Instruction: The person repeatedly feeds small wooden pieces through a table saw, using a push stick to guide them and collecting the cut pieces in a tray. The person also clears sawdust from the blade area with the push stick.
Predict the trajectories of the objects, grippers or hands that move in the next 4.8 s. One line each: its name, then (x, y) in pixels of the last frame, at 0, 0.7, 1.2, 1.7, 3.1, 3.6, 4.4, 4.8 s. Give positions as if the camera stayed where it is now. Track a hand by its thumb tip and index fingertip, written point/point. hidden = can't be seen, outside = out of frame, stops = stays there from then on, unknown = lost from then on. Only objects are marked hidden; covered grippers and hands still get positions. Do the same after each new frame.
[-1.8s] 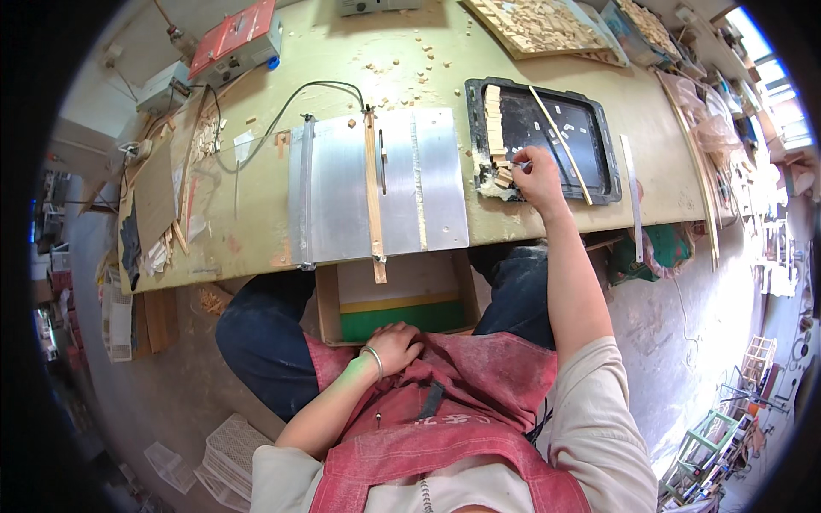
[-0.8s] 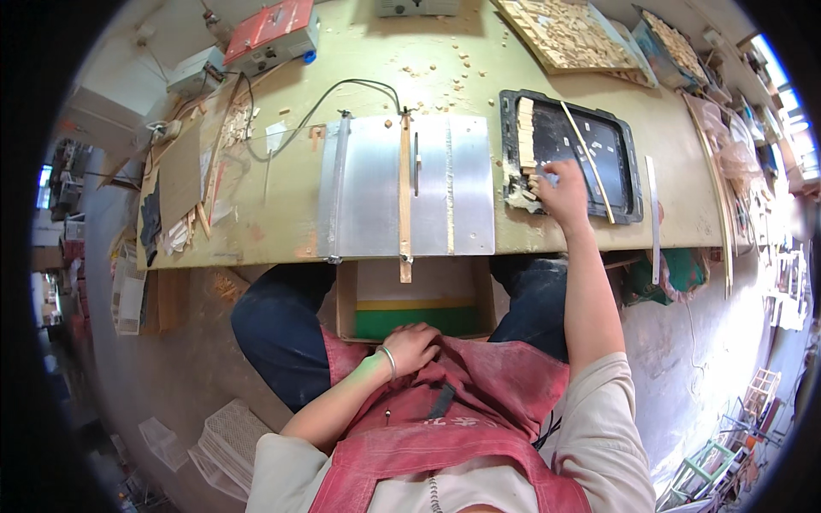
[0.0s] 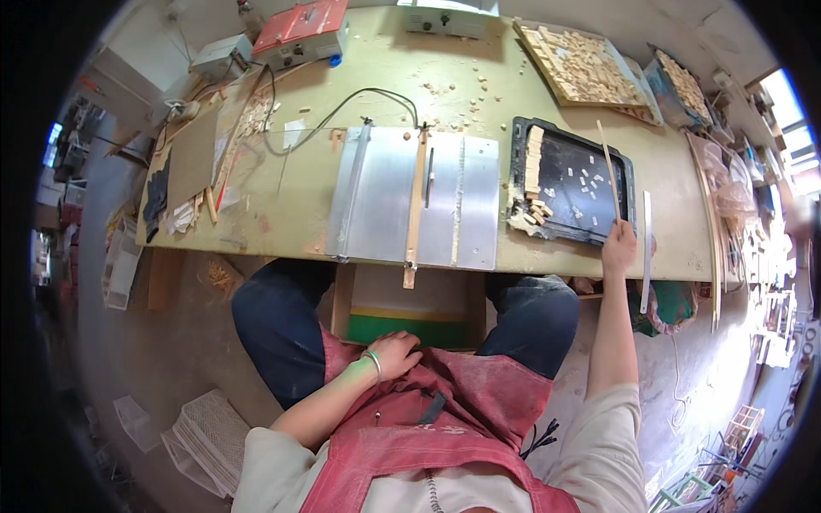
long thin wooden push stick: (611, 173) (552, 167) (509, 166) (596, 173) stops
right hand: (613, 223)/(613, 224) (559, 195)/(559, 202) (548, 198)/(549, 207) (562, 214)/(562, 205) (539, 215)/(540, 201) (531, 215)/(540, 202) stops

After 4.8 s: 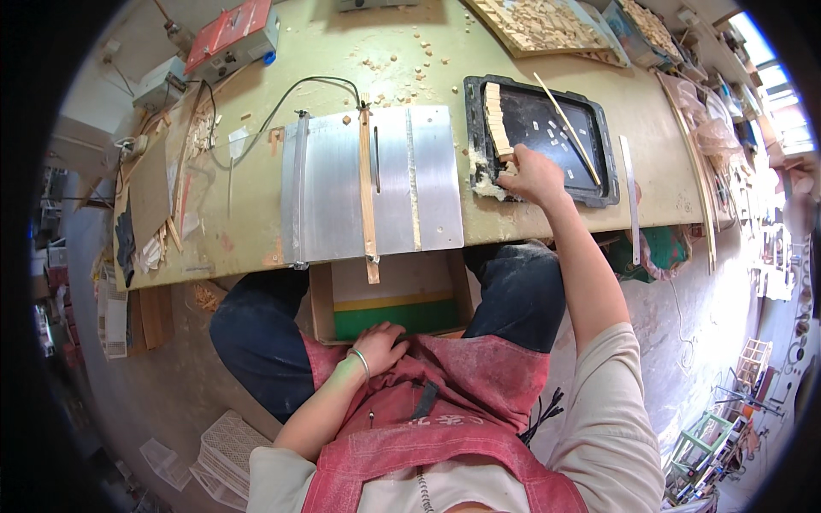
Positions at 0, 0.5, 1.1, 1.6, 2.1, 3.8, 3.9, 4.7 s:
bunch of small wooden pieces: (509, 169) (536, 173) (536, 174) (533, 177) (536, 170) (396, 214) stops
left hand: (405, 345)/(402, 331) (405, 344)/(402, 331) (405, 344)/(401, 332) (404, 344)/(401, 332) (404, 344)/(401, 331) (349, 279)/(346, 256) (352, 262)/(347, 236) (382, 235)/(377, 205)
right hand: (501, 181)/(518, 165) (548, 167)/(549, 161) (550, 176)/(542, 165) (539, 185)/(540, 173) (540, 182)/(540, 162) (388, 261)/(410, 187) (393, 261)/(408, 188) (403, 261)/(407, 200)

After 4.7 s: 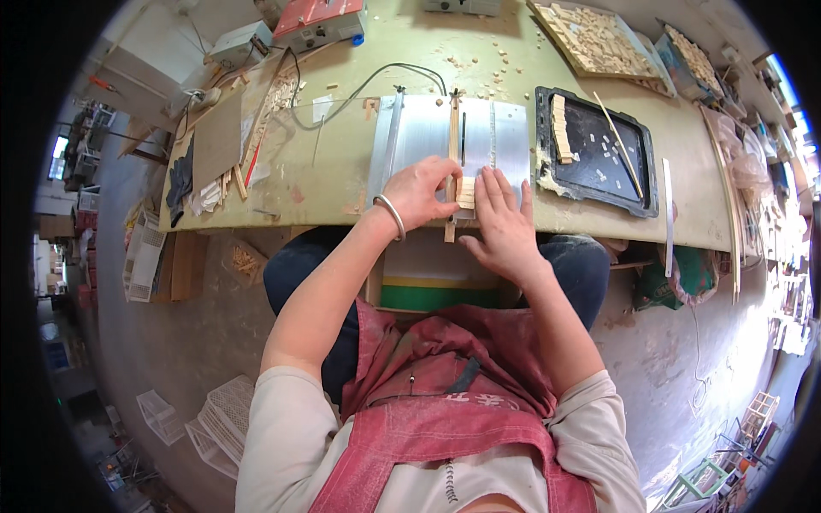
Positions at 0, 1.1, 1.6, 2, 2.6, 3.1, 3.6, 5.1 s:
bunch of small wooden pieces: (467, 192) (467, 192) (466, 192) (465, 184) (466, 173) (467, 163) (468, 151) (468, 175)
left hand: (456, 206)/(455, 180) (458, 206)/(457, 180) (454, 207)/(456, 176) (454, 202)/(452, 174) (455, 188)/(452, 164) (454, 176)/(452, 152) (455, 164)/(453, 140) (460, 198)/(453, 171)
right hand: (468, 235)/(482, 180) (477, 215)/(476, 204) (480, 209)/(477, 183) (479, 200)/(475, 178) (479, 189)/(476, 167) (480, 179)/(477, 156) (480, 167)/(478, 144) (480, 191)/(480, 165)

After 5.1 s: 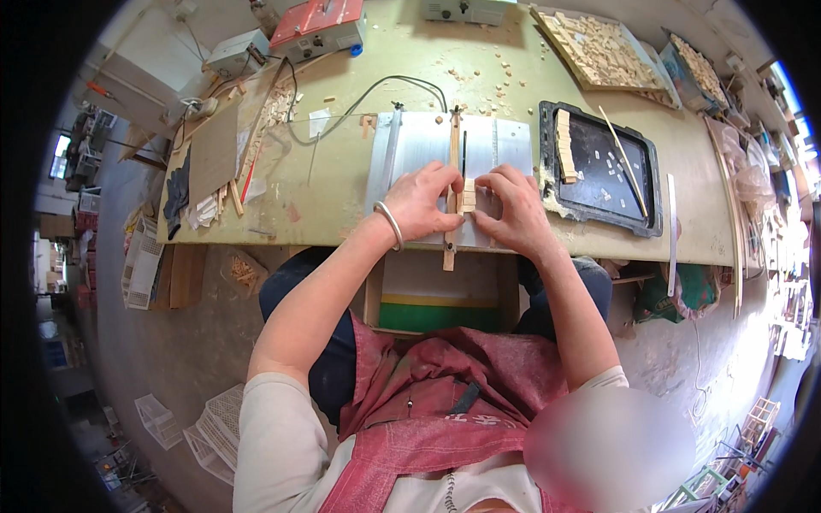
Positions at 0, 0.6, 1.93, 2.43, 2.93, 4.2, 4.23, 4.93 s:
bunch of small wooden pieces: (468, 196) (470, 202) (461, 205) (462, 207) (461, 207) (462, 196) (462, 196) (463, 180)
left hand: (460, 220)/(453, 192) (459, 222)/(453, 197) (453, 223)/(452, 189) (455, 221)/(455, 191) (455, 222)/(455, 192) (454, 212)/(452, 185) (453, 211)/(452, 184) (456, 195)/(452, 169)
right hand: (481, 213)/(481, 186) (481, 219)/(484, 192) (474, 222)/(472, 195) (480, 233)/(476, 205) (479, 230)/(471, 200) (474, 213)/(468, 189) (474, 212)/(467, 188) (474, 198)/(469, 174)

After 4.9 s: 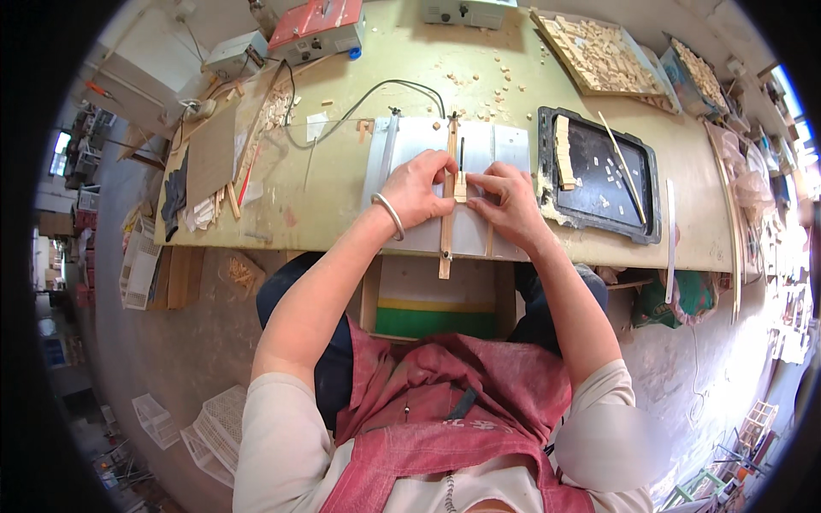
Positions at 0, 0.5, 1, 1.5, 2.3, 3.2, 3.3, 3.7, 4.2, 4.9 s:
bunch of small wooden pieces: (566, 172) (566, 172) (566, 172) (565, 171) (563, 169) (565, 180) (544, 196) (463, 229) stops
left hand: (452, 202)/(449, 176) (451, 194)/(451, 167) (453, 189)/(449, 162) (450, 239)/(450, 231) (409, 282)/(421, 244) (400, 283)/(410, 243) (408, 280)/(417, 244) (444, 261)/(446, 225) (451, 247)/(456, 210) (451, 247)/(455, 212)
right hand: (471, 205)/(466, 181) (471, 195)/(468, 173) (472, 182)/(470, 163) (570, 158)/(573, 144) (572, 183)/(566, 165) (570, 195)/(574, 174) (549, 212)/(555, 185) (472, 244)/(473, 217) (481, 256)/(483, 229) (480, 253)/(480, 223)

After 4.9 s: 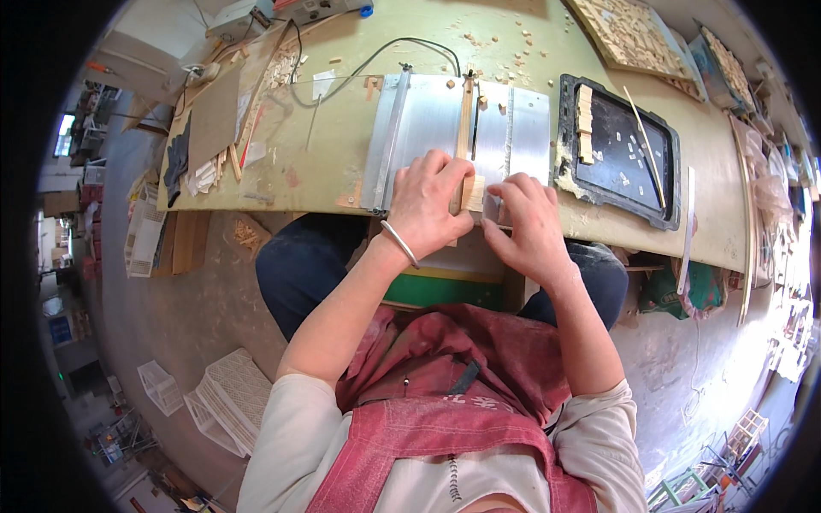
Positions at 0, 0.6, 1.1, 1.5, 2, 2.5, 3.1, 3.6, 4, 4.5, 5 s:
bunch of small wooden pieces: (473, 194) (473, 194) (473, 193) (473, 185) (474, 168) (476, 157) (479, 138) (484, 152) (471, 180) (471, 173) (473, 160)
left hand: (461, 212)/(468, 176) (458, 200)/(464, 172) (461, 195)/(460, 176) (458, 198)/(461, 169) (460, 181)/(462, 150) (462, 172)/(462, 145) (465, 151)/(468, 122) (462, 195)/(464, 164) (462, 197)/(459, 168) (460, 190)/(460, 158) (462, 176)/(462, 146)
right hand: (492, 221)/(494, 190) (491, 213)/(489, 180) (489, 213)/(489, 182) (490, 205)/(488, 174) (492, 185)/(489, 158) (492, 175)/(490, 149) (494, 154)/(492, 128) (498, 170)/(497, 144) (488, 201)/(483, 171) (482, 194)/(489, 187) (485, 179)/(486, 177)

